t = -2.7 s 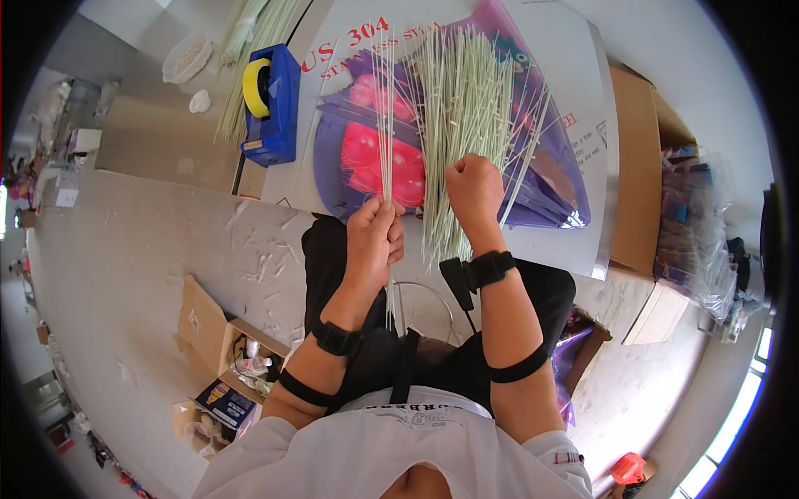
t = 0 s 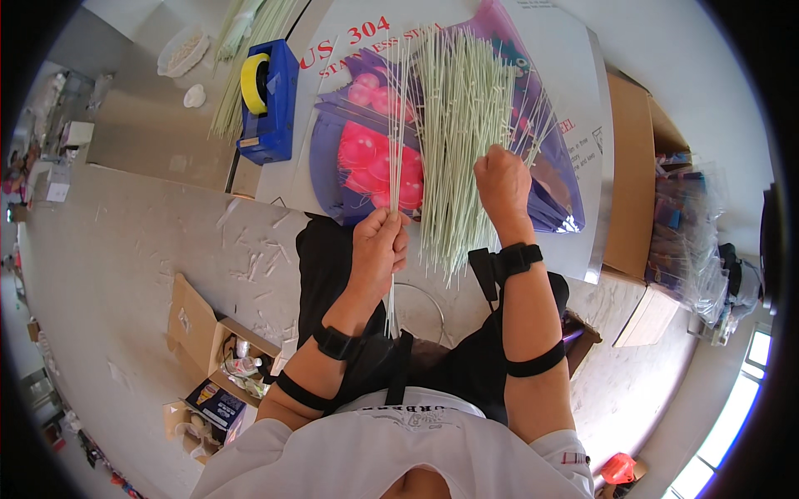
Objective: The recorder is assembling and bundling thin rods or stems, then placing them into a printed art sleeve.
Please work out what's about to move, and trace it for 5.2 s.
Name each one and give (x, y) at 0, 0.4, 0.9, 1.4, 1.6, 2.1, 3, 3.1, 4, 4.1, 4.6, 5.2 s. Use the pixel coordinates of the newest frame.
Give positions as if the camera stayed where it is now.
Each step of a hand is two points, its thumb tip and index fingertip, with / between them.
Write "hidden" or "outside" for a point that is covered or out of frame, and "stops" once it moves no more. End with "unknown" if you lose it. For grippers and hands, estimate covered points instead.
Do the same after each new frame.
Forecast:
small bundle of thin pale green rods: hidden (395, 164) (401, 161) (416, 153) (418, 152) (436, 167) (330, 208) (274, 209) (178, 237) (185, 229) (263, 232) (331, 223)
right hand: (485, 160)/(492, 168) (472, 172)/(481, 182) (466, 185)/(467, 194) (435, 203)/(434, 208) (440, 200)/(436, 202) (473, 176)/(469, 178) (534, 124)/(530, 120) (460, 120)/(453, 113) (212, 89)/(213, 99) (232, 124)/(232, 131) (272, 258)/(266, 229) (338, 237)/(317, 242)

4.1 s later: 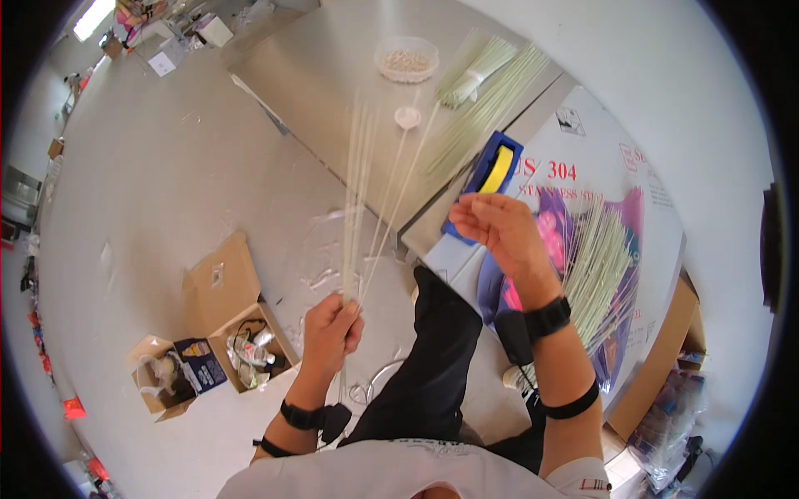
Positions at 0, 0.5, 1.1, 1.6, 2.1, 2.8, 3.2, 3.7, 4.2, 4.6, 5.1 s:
small bundle of thin pale green rods: (353, 243) (472, 317) (511, 332) (515, 308) (519, 305) (539, 291) (541, 283) (535, 278) (535, 281) (532, 281) (526, 278)
left hand: (356, 307)/(357, 321) (448, 364)/(444, 376) (478, 378)/(477, 385) (494, 347)/(497, 353) (499, 341)/(502, 349) (525, 321)/(525, 329) (529, 312)/(529, 321) (525, 306)/(528, 316) (520, 311)/(520, 323) (519, 309)/(520, 319) (513, 307)/(515, 317)
right hand: (476, 203)/(463, 203) (479, 343)/(469, 313) (514, 346)/(491, 339) (566, 325)/(565, 326) (560, 309)/(561, 311) (561, 312)/(557, 317) (551, 317)/(549, 322) (543, 312)/(537, 318) (531, 314)/(527, 320) (559, 323)/(561, 322) (530, 301)/(534, 303)

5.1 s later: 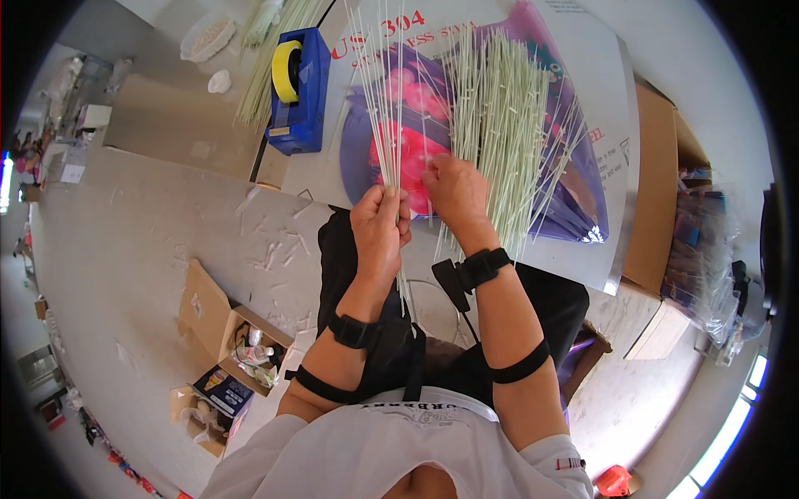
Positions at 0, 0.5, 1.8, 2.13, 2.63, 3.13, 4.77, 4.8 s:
right hand: (433, 171)/(441, 172) (459, 155)/(464, 159) (473, 174)/(475, 181) (438, 172)/(446, 176) (473, 172)/(480, 174) (478, 161)/(480, 165) (467, 173)/(471, 174) (470, 172)/(474, 174)

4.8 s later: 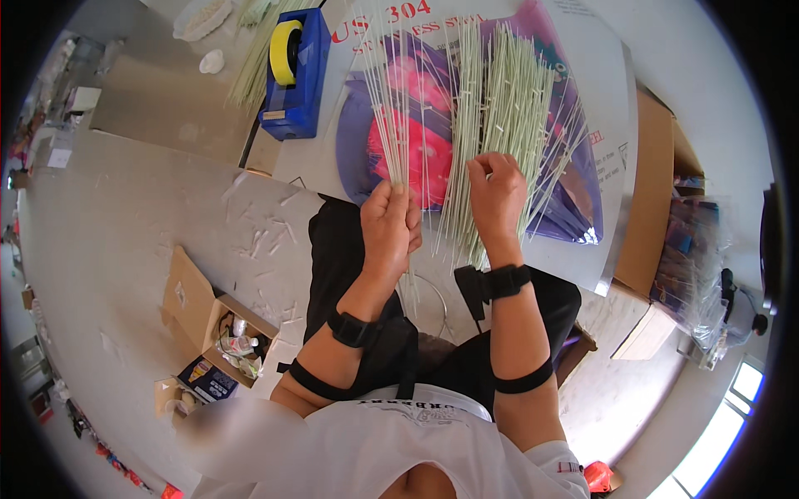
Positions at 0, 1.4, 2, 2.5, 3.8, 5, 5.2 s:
small bundle of thin pale green rods: (397, 146) (404, 152) (404, 150) (413, 152) (432, 116) stops
left hand: (403, 183)/(411, 201) (407, 188)/(416, 206) (408, 189)/(419, 205) (418, 187)/(430, 201) (433, 149)/(444, 166) (437, 145)/(445, 157) (434, 144)/(443, 156)
right hand: (471, 166)/(475, 169) (477, 153)/(477, 153) (477, 148)/(482, 149) (435, 166)/(434, 171) (501, 171)/(508, 177) (529, 158)/(535, 162) (534, 165)/(539, 171)

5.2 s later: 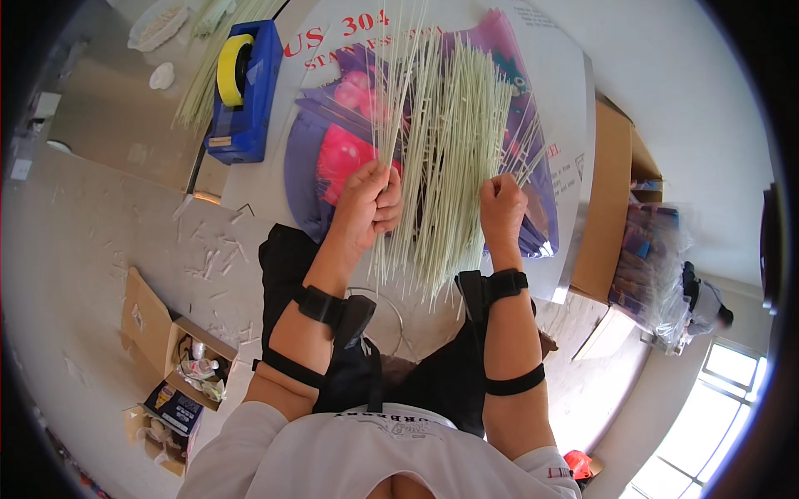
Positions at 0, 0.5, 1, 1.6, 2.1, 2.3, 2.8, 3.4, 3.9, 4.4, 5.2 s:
small bundle of thin pale green rods: (386, 130) (384, 130) (382, 128) (366, 125) (368, 128) (377, 128) (385, 138) (378, 131) stops
left hand: (386, 166)/(395, 179) (385, 166)/(395, 178) (381, 162)/(393, 174) (366, 155)/(378, 170) (372, 159)/(383, 172) (379, 160)/(389, 175) (390, 168)/(398, 185) (382, 164)/(391, 176) (379, 163)/(390, 176) (382, 162)/(392, 177) (385, 165)/(393, 182)
right hand: (489, 182)/(493, 188) (437, 181)/(448, 184) (415, 187)/(423, 193) (399, 182)/(406, 189) (435, 154)/(439, 158) (441, 143)/(446, 151) (417, 118)/(417, 127) (440, 170)/(446, 179) (441, 165)/(443, 174) (440, 164)/(446, 168) (404, 144)/(410, 148)

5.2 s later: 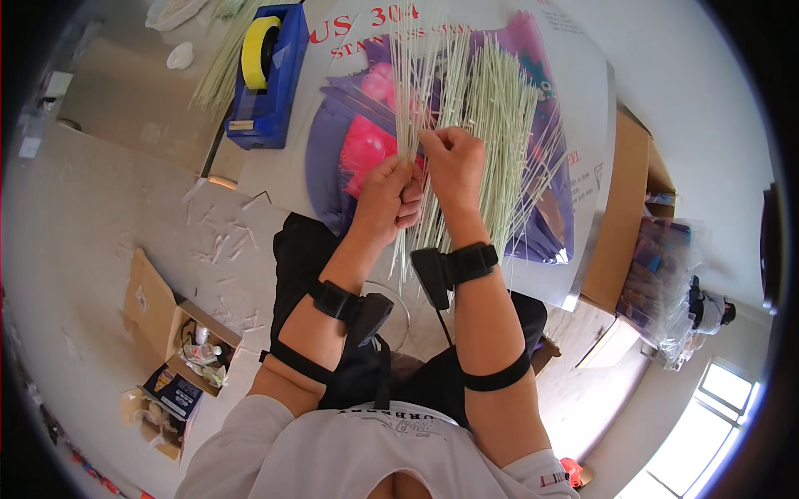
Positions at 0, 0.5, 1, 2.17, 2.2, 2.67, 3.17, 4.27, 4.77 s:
small bundle of thin pale green rods: (407, 126) (408, 126) (392, 119) (403, 123) (403, 123) (407, 125) hidden hidden (402, 122)
right hand: (429, 140)/(434, 145) (478, 164)/(481, 171) (439, 161)/(440, 171) (471, 169)/(478, 176) (470, 169)/(477, 175) (471, 171)/(475, 177) (465, 165)/(470, 172) (472, 159)/(478, 170) (466, 160)/(470, 172)

